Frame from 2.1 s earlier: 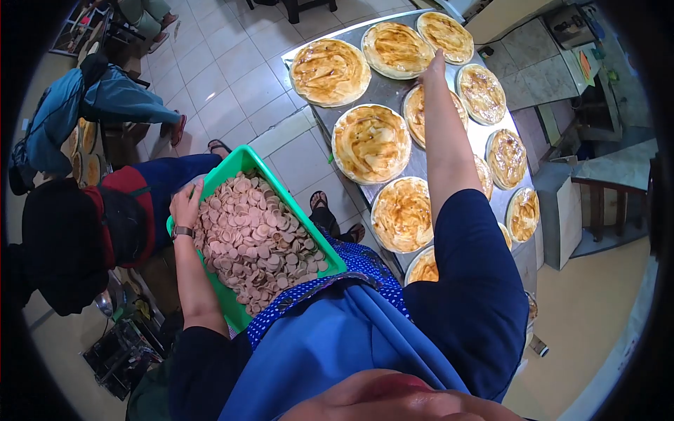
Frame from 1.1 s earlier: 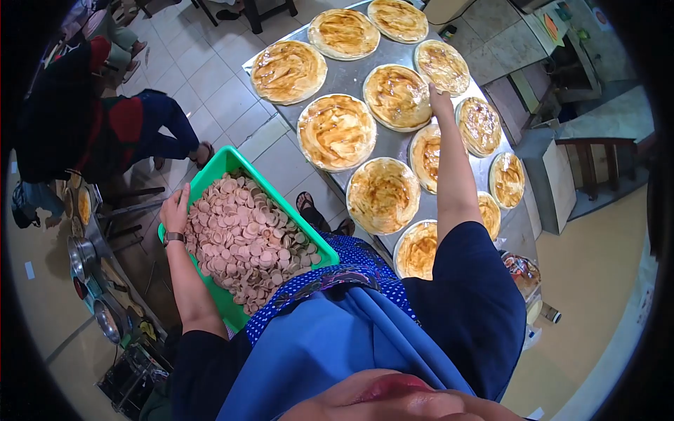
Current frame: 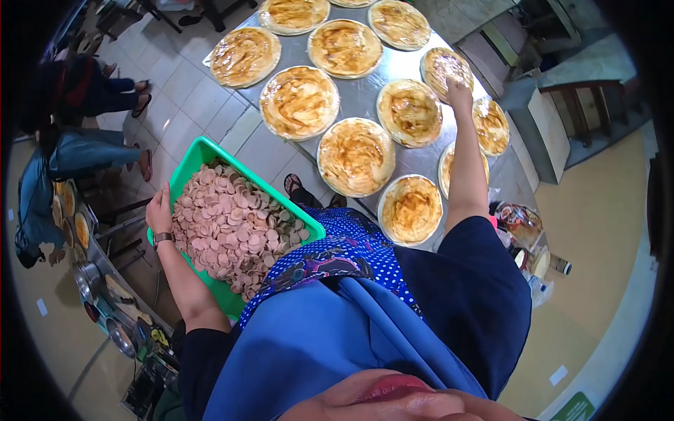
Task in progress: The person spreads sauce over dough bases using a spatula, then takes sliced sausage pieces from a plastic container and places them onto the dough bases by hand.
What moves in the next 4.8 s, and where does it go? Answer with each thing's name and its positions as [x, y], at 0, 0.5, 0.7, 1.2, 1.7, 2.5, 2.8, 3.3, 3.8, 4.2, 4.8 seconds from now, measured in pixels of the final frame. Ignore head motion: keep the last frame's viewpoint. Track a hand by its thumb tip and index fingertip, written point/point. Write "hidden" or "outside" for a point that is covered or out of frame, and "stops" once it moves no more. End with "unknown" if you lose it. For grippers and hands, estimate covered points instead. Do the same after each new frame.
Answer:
green plastic tub of sausage slices: [234, 225] [238, 229] [238, 230] [238, 231] [227, 244] [235, 236] [236, 233] [230, 233] [235, 236] [234, 231] [233, 229]
handful of sausage slices: hidden hidden hidden hidden hidden hidden hidden [221, 240] [207, 243] [291, 154] [376, 76]
right hand: [444, 78]/[449, 87] [455, 98]/[444, 107] [452, 102]/[437, 105] [461, 106]/[456, 114] [231, 241]/[221, 215] [221, 256]/[207, 206] [230, 258]/[208, 214] [230, 258]/[213, 224] [214, 245]/[210, 233] [282, 123]/[278, 117] [384, 48]/[380, 55]

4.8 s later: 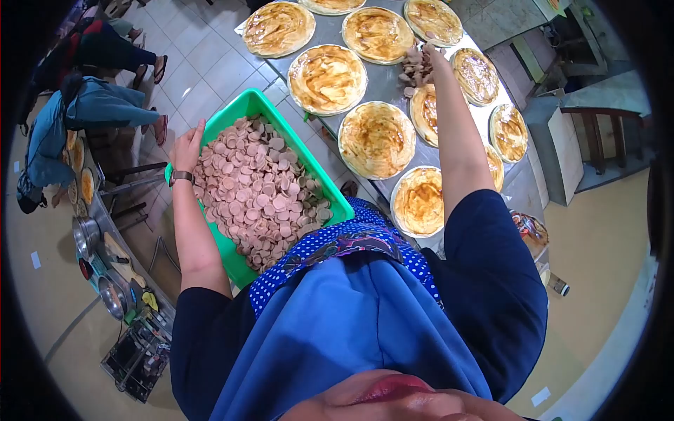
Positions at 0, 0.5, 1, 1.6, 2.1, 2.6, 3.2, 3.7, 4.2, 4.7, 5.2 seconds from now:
handful of sausage slices: hidden hidden hidden hidden [268, 210] [263, 182] [379, 77] stops
right hand: [425, 44]/[420, 51] [349, 82]/[341, 81] [241, 219]/[230, 173] [273, 231]/[250, 189] [286, 229]/[260, 215] [273, 205]/[257, 189] [382, 85]/[379, 65] [398, 62]/[395, 50] [241, 218]/[225, 175] [258, 239]/[223, 210] [263, 239]/[238, 223]

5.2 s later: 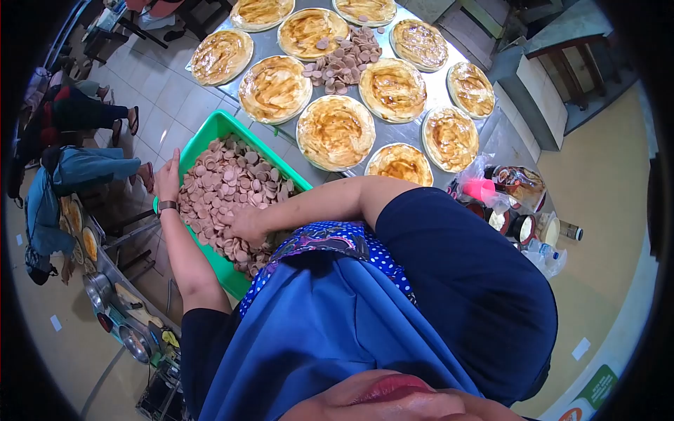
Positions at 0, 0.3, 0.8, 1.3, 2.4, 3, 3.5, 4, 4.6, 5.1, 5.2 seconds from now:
green plastic tub of sausage slices: [236, 202] [235, 204] [241, 204] [241, 205] [243, 207] [238, 204] [238, 207] [236, 207] [232, 202] [222, 197] [223, 196]
handful of sausage slices: [234, 224] [228, 219] [276, 140] [443, 84] [436, 83] stops
handful of sausage slices: hidden hidden hidden hidden hidden hidden [262, 221] [261, 220] [217, 186] [315, 56] [337, 43]
left hand: [177, 151]/[176, 160] [175, 153]/[175, 162] [175, 153]/[175, 162] [177, 153]/[176, 162] [176, 155]/[176, 163] [179, 154]/[178, 164] [177, 154]/[178, 165] [177, 157]/[177, 165] [167, 157]/[170, 166] [159, 155]/[163, 165] [160, 154]/[163, 165]
right hand: [254, 248]/[227, 239] [239, 238]/[225, 231] [279, 155]/[260, 139] [437, 78]/[437, 67] [292, 167]/[279, 164] [273, 250]/[239, 217] [284, 240]/[257, 232] [278, 234]/[258, 231] [229, 201]/[220, 191] [310, 67]/[305, 54] [331, 53]/[329, 41]

